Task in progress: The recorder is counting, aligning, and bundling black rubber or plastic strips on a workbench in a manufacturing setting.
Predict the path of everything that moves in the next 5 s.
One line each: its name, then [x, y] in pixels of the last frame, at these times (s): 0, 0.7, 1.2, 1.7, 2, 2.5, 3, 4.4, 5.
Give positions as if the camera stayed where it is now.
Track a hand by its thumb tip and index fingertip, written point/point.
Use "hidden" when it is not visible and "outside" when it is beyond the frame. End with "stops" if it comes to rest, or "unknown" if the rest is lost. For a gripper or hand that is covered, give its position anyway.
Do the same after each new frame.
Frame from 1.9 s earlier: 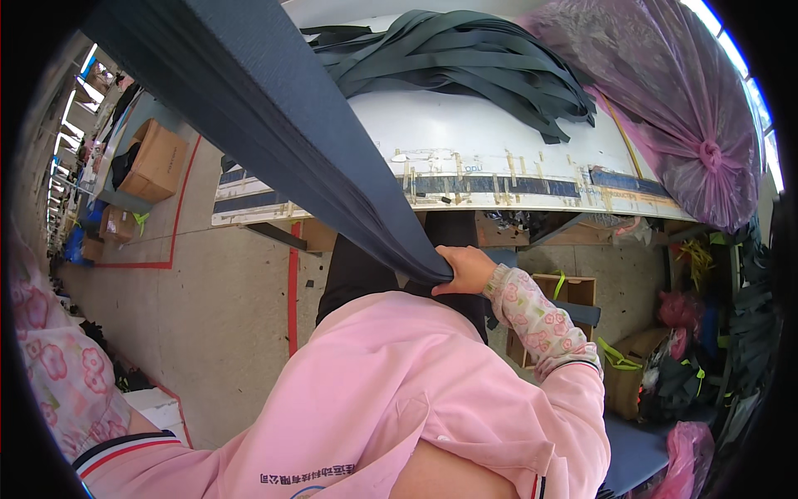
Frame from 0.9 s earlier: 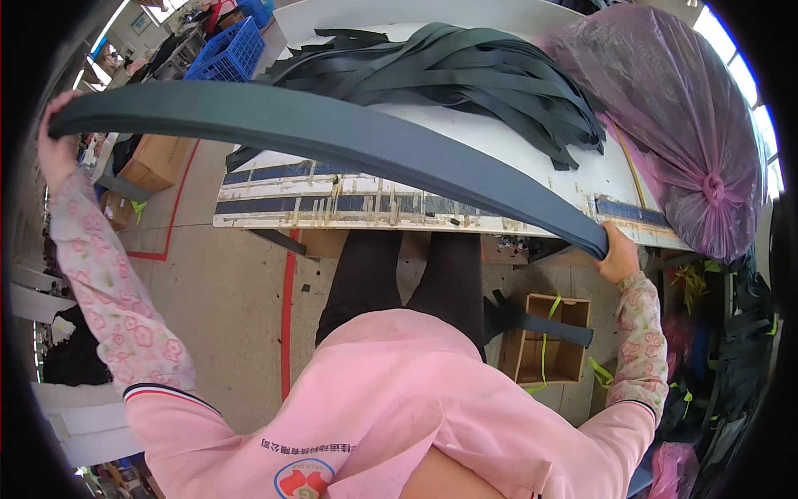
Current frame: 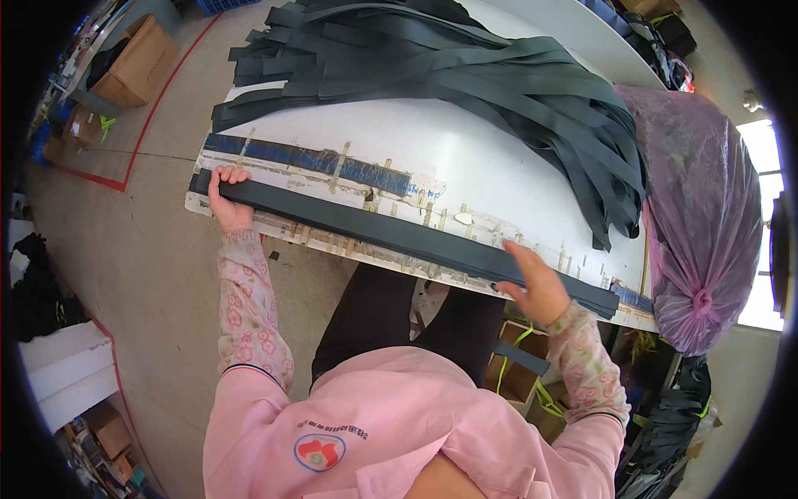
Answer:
stack of dark strips: [399, 235] [364, 223] [317, 220] [300, 206] [293, 202] [288, 202] [291, 199] [408, 235] [413, 239]
left hand: [214, 172]/[219, 176] [218, 173]/[224, 177] [226, 173]/[232, 180] [221, 176]/[228, 160] [226, 209]/[225, 194] [233, 203]/[223, 195] [231, 179]/[224, 174] unknown
right hand: [508, 289]/[513, 244] [465, 268]/[463, 240] [324, 207]/[320, 165] [257, 184]/[260, 158] [248, 179]/[255, 154] [247, 177]/[255, 155] [250, 175]/[258, 154] [468, 272]/[461, 242] [517, 289]/[518, 252]

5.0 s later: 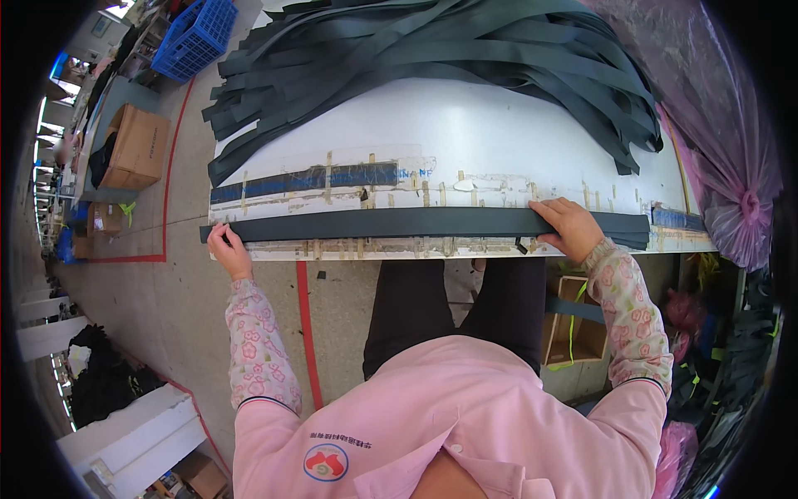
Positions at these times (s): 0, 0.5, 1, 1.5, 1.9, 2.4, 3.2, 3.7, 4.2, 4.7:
stack of dark strips: [421, 222] [405, 222] [467, 217] [536, 216] [523, 214] [524, 212] [515, 209] [518, 205] [506, 215] [414, 222]
left hand: [230, 229]/[227, 227] [230, 229]/[226, 229] [346, 238]/[349, 227] [334, 236]/[335, 226] [329, 236]/[330, 227] [328, 235]/[329, 226] [324, 231]/[325, 223] [318, 231]/[319, 222] [334, 234]/[338, 223] [361, 241]/[365, 229]
right hand: [546, 242]/[534, 202] [440, 264]/[430, 226] [432, 262]/[429, 225] [623, 251]/[636, 220] [609, 233]/[604, 209] [616, 222]/[614, 212] [568, 238]/[594, 200] [594, 206]/[599, 205] [603, 202]/[610, 193] [465, 190]/[469, 181]

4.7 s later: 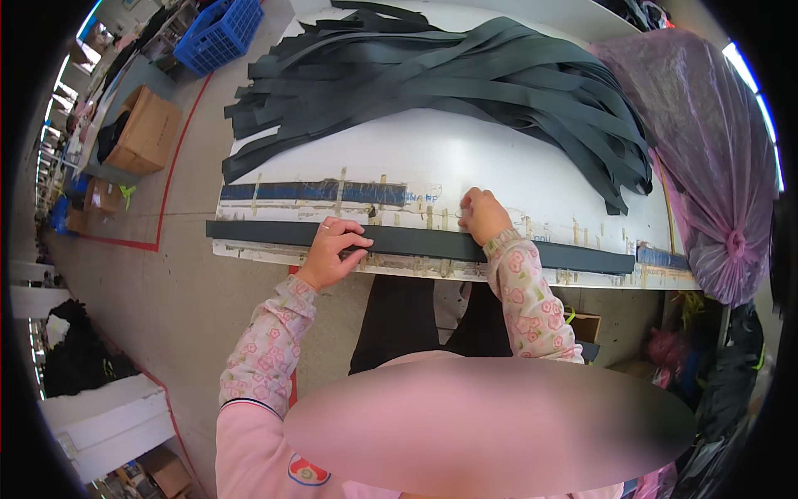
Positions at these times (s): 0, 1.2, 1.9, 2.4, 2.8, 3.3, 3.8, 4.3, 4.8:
stack of dark strips: [414, 242] [374, 236] [408, 241] [432, 241] [432, 242] [465, 243] [421, 238] [382, 234] [416, 239]
small white chalk piece: [465, 212] [377, 249] [476, 237] [490, 258] [486, 258] [412, 288] [394, 238] [378, 247] [492, 250]
left hand: [362, 254]/[367, 244] [369, 252]/[366, 247] [369, 255]/[363, 248] [360, 251]/[356, 245] [357, 252]/[354, 244] [349, 245]/[345, 237] [366, 240]/[365, 232] [368, 245]/[367, 234] [367, 248]/[362, 235]
right hand: [463, 218]/[468, 209] [383, 251]/[385, 243] [476, 242]/[477, 237] [492, 262]/[493, 258] [487, 261]/[487, 256] [417, 287]/[409, 262] [395, 242]/[396, 233] [381, 252]/[381, 245] [491, 251]/[492, 247]

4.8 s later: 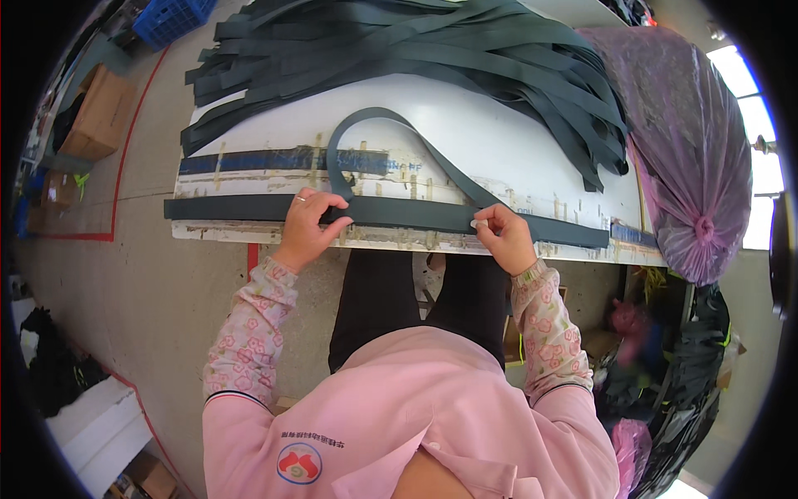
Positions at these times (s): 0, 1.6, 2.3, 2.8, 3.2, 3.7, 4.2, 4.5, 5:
stack of dark strips: [399, 212] [363, 206] [397, 212] [407, 212] [426, 212] [395, 208] [364, 204] [371, 210] [405, 213]
small white chalk piece: [479, 223] [360, 220] [479, 230] [470, 229] [416, 248] [372, 211] [362, 219] [390, 220] [475, 230]
right hand: [476, 225]/[477, 220] [361, 224]/[361, 216] [482, 230]/[483, 226] [472, 231]/[473, 228] [423, 250]/[416, 236] [372, 213]/[371, 206] [362, 223]/[363, 216] [392, 224]/[392, 218] [479, 233]/[479, 227]

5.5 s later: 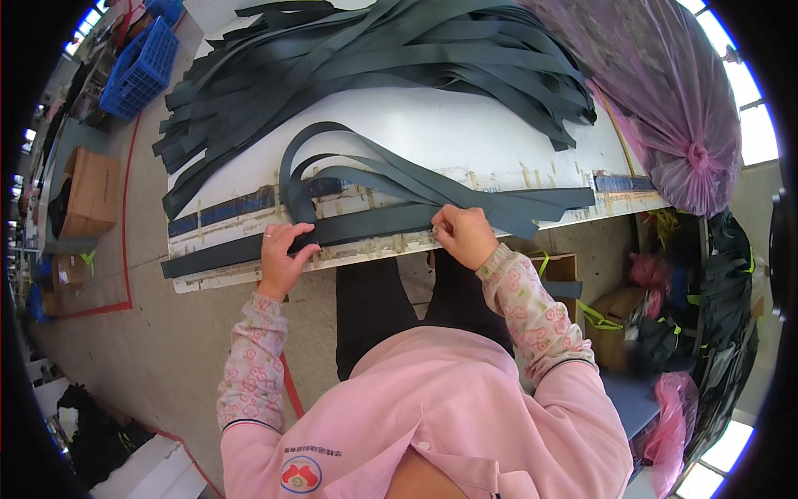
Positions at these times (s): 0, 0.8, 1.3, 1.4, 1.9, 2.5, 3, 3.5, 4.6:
stack of dark strips: [373, 222] [365, 220] [331, 224] [332, 223] [363, 225] [370, 223] [396, 219] [350, 223] [361, 225]
small white chalk piece: [436, 230] [335, 231] [332, 237] [333, 236] [448, 216] [438, 222] [356, 277] [343, 230] [446, 219]
right hand: [442, 224]/[442, 219] [335, 233]/[332, 225] [333, 241]/[332, 234] [333, 242]/[333, 236] [447, 217]/[449, 214] [442, 224]/[443, 219] [363, 273]/[346, 247] [343, 233]/[342, 225] [449, 220]/[450, 213]

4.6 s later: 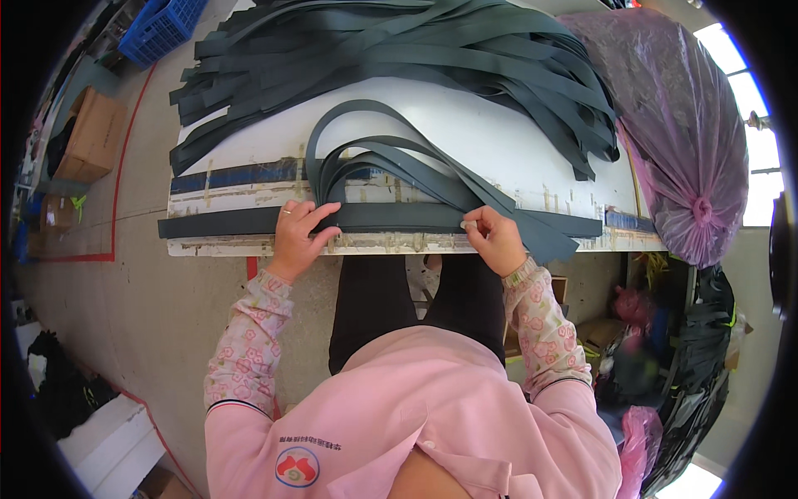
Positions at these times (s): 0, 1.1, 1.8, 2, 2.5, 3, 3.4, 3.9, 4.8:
stack of dark strips: [384, 216] [402, 216] [366, 211] [355, 213] [354, 211] [385, 216] [391, 215] [393, 216] [385, 212]
small white chalk piece: [468, 225] [430, 232] [361, 220] [354, 222] [351, 224] [469, 223] [462, 224] [460, 225] [363, 219]
right hand: [471, 226]/[471, 220] [433, 239]/[428, 229] [361, 226]/[361, 218] [353, 227]/[354, 220] [354, 226]/[353, 219] [471, 223]/[473, 219] [464, 227]/[466, 222] [463, 226]/[464, 222] [363, 221]/[362, 213]

